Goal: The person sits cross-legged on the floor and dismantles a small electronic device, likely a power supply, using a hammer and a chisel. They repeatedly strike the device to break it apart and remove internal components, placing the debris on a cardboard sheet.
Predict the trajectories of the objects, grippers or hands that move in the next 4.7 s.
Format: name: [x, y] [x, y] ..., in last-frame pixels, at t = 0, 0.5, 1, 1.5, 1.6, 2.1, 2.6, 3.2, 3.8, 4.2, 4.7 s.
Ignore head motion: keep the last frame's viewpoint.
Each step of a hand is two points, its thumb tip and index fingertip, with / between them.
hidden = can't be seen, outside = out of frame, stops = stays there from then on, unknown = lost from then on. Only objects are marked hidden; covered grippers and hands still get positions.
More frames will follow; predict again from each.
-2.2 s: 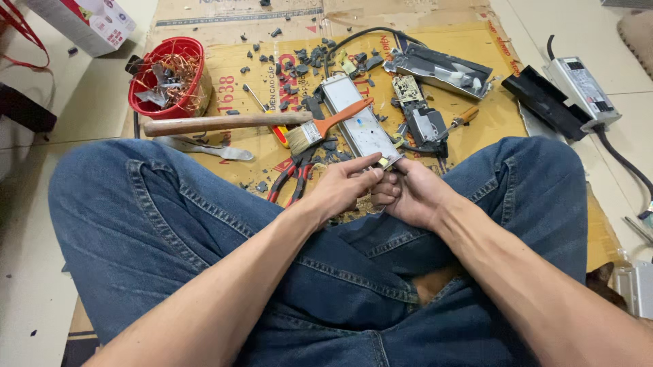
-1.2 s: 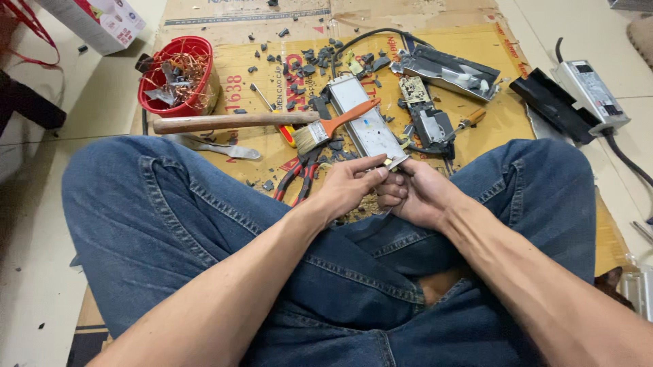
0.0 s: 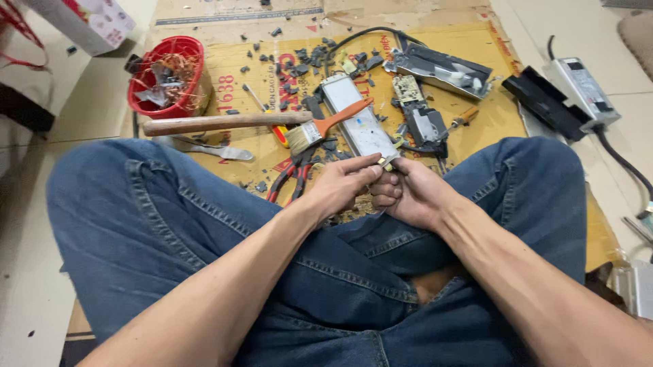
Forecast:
small yellow-taped coil component: [388, 166] [387, 166] [386, 165] [388, 166] [385, 165] [385, 165] [384, 164] [384, 167] [379, 158] [396, 139] [394, 146]
yellow-handled utility knife: [369, 168] [369, 169] [370, 170] [371, 169] [368, 170] [368, 169] [368, 169] [367, 168] [341, 170] [333, 153] [343, 150]
left hand: [380, 171]/[380, 156] [381, 168]/[380, 155] [383, 171]/[379, 156] [380, 170]/[381, 158] [380, 170]/[379, 155] [382, 172]/[378, 157] [381, 171]/[377, 155] [378, 168]/[377, 155] [339, 184]/[336, 181] [330, 158]/[328, 164] [342, 158]/[341, 168]
right hand: [385, 158]/[387, 169] [383, 154]/[385, 168] [386, 154]/[387, 169] [384, 156]/[386, 170] [384, 153]/[387, 170] [384, 158]/[388, 170] [385, 154]/[387, 169] [382, 161]/[384, 171] [383, 146]/[381, 159] [399, 119]/[391, 133] [395, 127]/[387, 143]

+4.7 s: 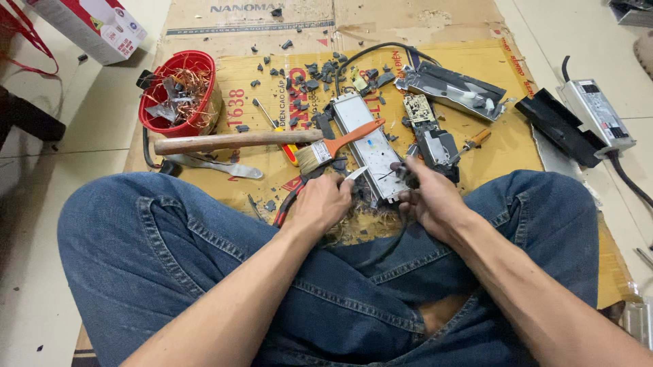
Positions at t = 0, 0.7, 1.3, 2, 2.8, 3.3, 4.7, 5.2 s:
small yellow-taped coil component: [405, 174] [406, 162] [399, 166] [396, 175] [389, 178] [383, 180] [388, 185] [388, 185]
yellow-handled utility knife: [353, 176] [350, 175] [345, 180] [368, 179] [375, 184] [370, 186] [360, 179] [349, 179]
left hand: [352, 186]/[350, 194] [345, 180]/[343, 185] [344, 192]/[337, 188] [367, 183]/[372, 177] [377, 187]/[383, 168] [378, 185]/[379, 172] [377, 187]/[368, 186] [365, 188]/[358, 174]
right hand: [406, 157]/[397, 170] [393, 163]/[398, 159] [389, 180]/[399, 164] [386, 172]/[391, 168] [392, 176]/[389, 171] [380, 182]/[386, 176] [397, 177]/[394, 175] [393, 171]/[383, 181]

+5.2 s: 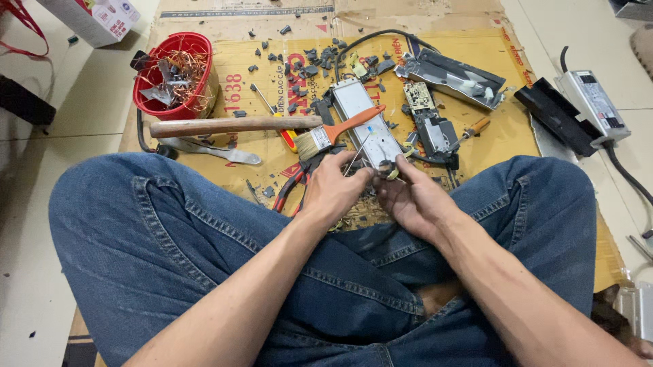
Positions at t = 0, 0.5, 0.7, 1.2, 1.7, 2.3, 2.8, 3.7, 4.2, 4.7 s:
small yellow-taped coil component: [390, 170] [388, 178] [386, 179] [391, 176] [392, 176] [397, 171] [397, 167] [381, 163] [400, 160] [394, 157]
yellow-handled utility knife: [351, 163] [360, 168] [357, 169] [348, 169] [382, 172] [356, 164] hidden hidden [303, 205] [303, 205]
wooden-handled screwdriver: [474, 128] [474, 128] [474, 128] [474, 128] [474, 128] [474, 128] [474, 128] [346, 107] [368, 188] [372, 177]
left hand: [367, 171]/[360, 158] [370, 176]/[362, 182] [365, 174]/[362, 177] [365, 173]/[353, 169] [373, 173]/[374, 177] [361, 172]/[357, 179] [356, 140]/[355, 142] [340, 135]/[351, 120] [380, 201]/[365, 184] [372, 188]/[373, 188]
right hand: [395, 156]/[385, 166] [390, 152]/[380, 174] [384, 154]/[374, 179] [392, 154]/[388, 172] [395, 160]/[395, 167] [392, 159]/[394, 163] [402, 151]/[386, 164] [367, 161]/[372, 160] [386, 155]/[393, 155] [385, 168]/[393, 154]

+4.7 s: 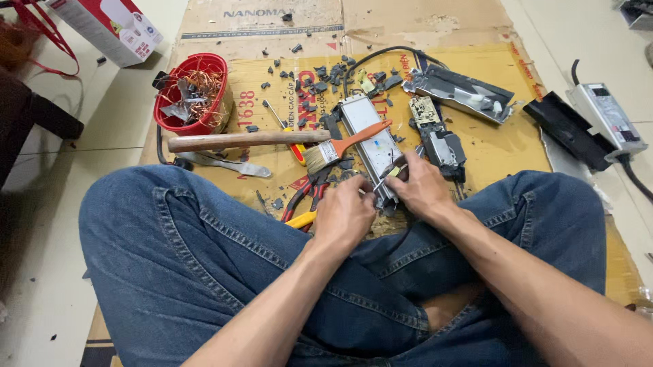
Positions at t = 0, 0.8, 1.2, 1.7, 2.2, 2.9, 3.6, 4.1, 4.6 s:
wooden-handled screwdriver: [369, 192] [392, 174] [387, 181] [375, 187] [385, 186] stops
left hand: [373, 201]/[375, 201] [376, 190]/[385, 188] [378, 195]/[382, 194] [369, 195]/[374, 196] [378, 197]/[382, 196] [376, 197]/[382, 197] [378, 190]/[383, 192] [383, 192]/[384, 194] [378, 191]/[385, 194]
right hand: [387, 181]/[397, 167] [388, 182]/[392, 170] [394, 191]/[401, 177] [392, 184]/[391, 170] [398, 187]/[397, 171] stops

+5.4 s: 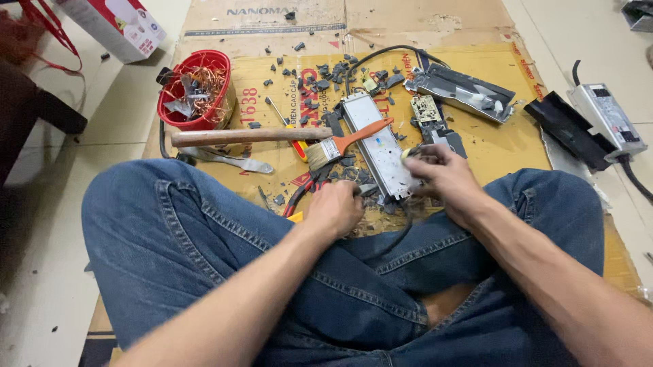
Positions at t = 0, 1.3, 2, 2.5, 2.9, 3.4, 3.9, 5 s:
small yellow-taped coil component: [412, 156] [393, 173] [385, 182] [383, 186] [384, 185] [385, 183] [383, 190] [389, 179]
yellow-handled utility knife: [296, 217] [371, 160] [360, 168] [364, 172] [364, 170] [362, 167] [365, 179] [359, 175]
wooden-handled screwdriver: [362, 193] [291, 170] stops
left hand: [359, 200]/[361, 200] [362, 171]/[370, 167] [380, 180]/[370, 191] [373, 190]/[368, 201] [374, 187]/[368, 193] [370, 184]/[369, 190] [373, 191]/[363, 194] [357, 192]/[356, 191]
right hand: [400, 160]/[416, 151] [397, 169]/[398, 174] [381, 193]/[390, 178] [375, 200]/[387, 181] [376, 199]/[388, 182] [376, 194]/[386, 180] [374, 204]/[387, 186] [393, 169]/[389, 181]

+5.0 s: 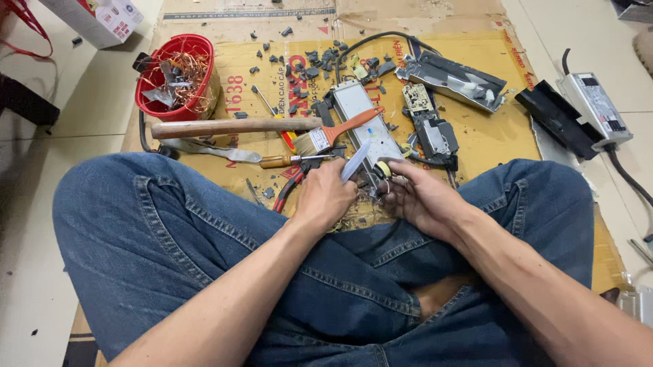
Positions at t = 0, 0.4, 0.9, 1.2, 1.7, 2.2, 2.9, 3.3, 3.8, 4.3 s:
small yellow-taped coil component: [383, 170] [367, 181] [362, 189] [361, 198] [357, 204] [359, 198] [354, 206] [353, 203] [384, 170] [374, 165]
yellow-handled utility knife: [352, 166] [351, 172] [350, 179] [342, 184] [347, 182] [349, 180] [348, 182] [350, 183] [350, 181] [336, 189]
left hand: [350, 184]/[348, 182] [360, 166]/[355, 171] [351, 192]/[358, 185] [349, 199]/[335, 180] [358, 196]/[349, 200] [358, 199]/[353, 190] [351, 198]/[350, 194] [348, 200]/[346, 197] [340, 177]/[330, 176] [325, 203]/[323, 192]
right hand: [387, 160]/[383, 172] [366, 174]/[371, 173] [356, 193]/[359, 199] [363, 201]/[362, 200] [356, 211]/[356, 206] [356, 208]/[359, 207] [356, 205]/[355, 196] [344, 218]/[355, 196] [376, 179]/[375, 164] [367, 171]/[370, 158]

